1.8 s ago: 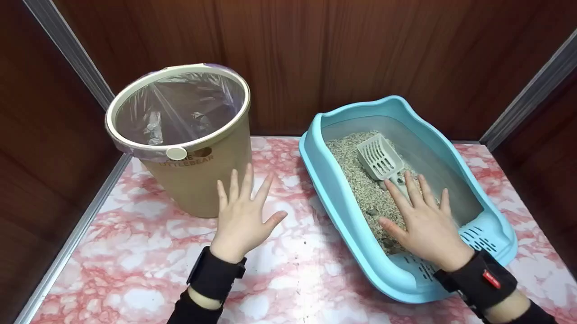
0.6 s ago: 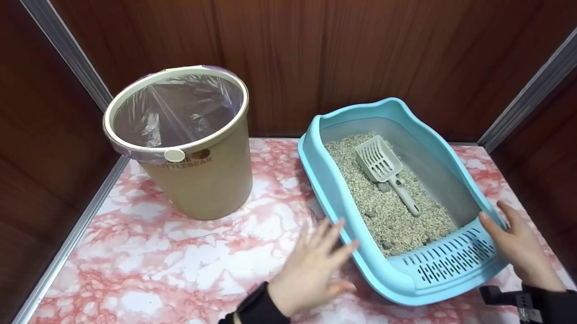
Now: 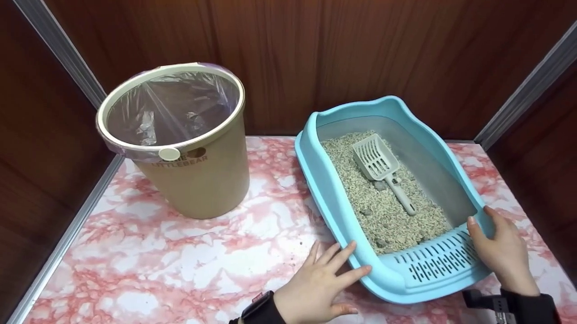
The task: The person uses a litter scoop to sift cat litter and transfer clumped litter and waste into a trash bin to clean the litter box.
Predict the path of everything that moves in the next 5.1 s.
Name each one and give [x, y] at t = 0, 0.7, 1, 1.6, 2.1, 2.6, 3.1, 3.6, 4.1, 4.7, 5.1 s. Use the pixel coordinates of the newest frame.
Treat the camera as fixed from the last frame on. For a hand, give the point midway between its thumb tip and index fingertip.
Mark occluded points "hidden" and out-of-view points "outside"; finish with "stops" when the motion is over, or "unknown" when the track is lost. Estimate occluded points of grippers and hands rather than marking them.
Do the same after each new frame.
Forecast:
blue litter box: [398, 198] [382, 202] stops
beige trash bin with purple liner: [179, 140] [179, 140] [179, 140] [179, 140] [181, 142] [208, 159] [227, 175] stops
left hand: [368, 285] [331, 268] [327, 264] [195, 148] [186, 147] [212, 180] [229, 212] [232, 216] stops
right hand: [484, 210] [455, 238] [453, 241] [452, 242] [446, 247] [445, 249] [445, 250] [444, 221] [389, 189] [391, 193] [423, 183]

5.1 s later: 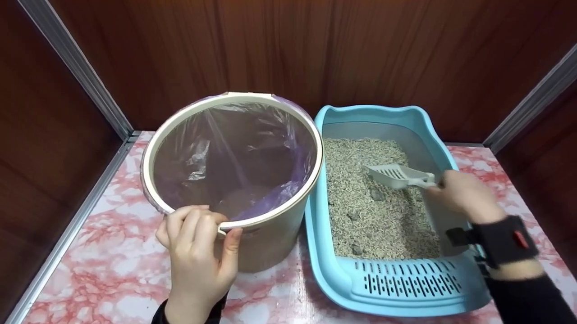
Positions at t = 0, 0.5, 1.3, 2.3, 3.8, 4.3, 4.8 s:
pale slotted litter scoop: [401, 177] [398, 218] [381, 194] [378, 157] stops
gray litter clump: [377, 194] [377, 194] [373, 189] hidden [386, 160] stops
right hand: [434, 190] [435, 222] [403, 202] [406, 178] stops

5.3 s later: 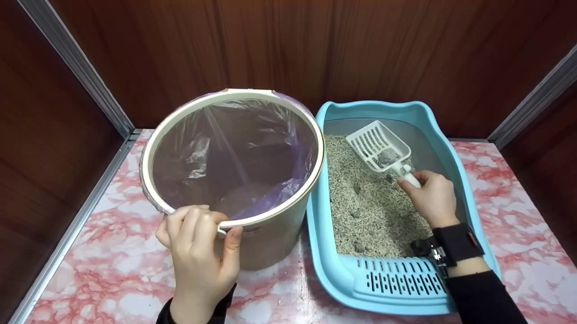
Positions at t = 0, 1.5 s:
gray litter clump: [388, 157] [375, 158]

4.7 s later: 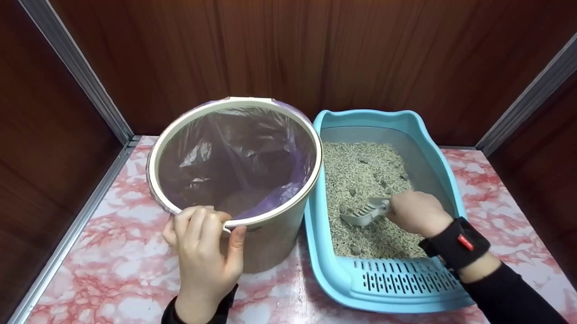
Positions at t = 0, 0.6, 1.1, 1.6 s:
pale slotted litter scoop: [368, 212] [366, 201] [366, 168] [370, 163]
gray litter clump: [355, 207] [358, 197] [357, 164] [350, 162]
right hand: [399, 214] [400, 203] [398, 186] [398, 182]

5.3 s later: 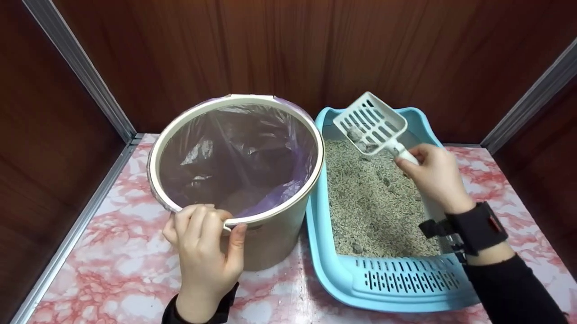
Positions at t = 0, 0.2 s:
pale slotted litter scoop: [376, 129] [362, 101]
gray litter clump: [355, 134] [338, 108]
right hand: [404, 156] [396, 138]

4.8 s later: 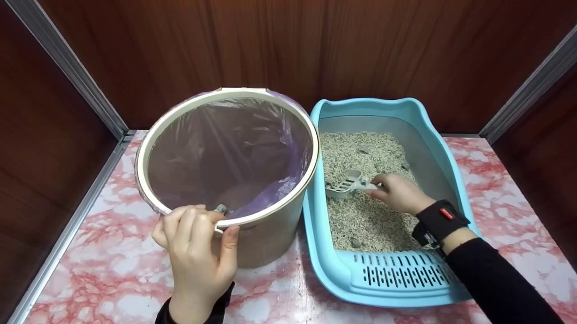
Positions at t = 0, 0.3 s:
pale slotted litter scoop: [348, 185] [353, 168]
right hand: [375, 189] [381, 179]

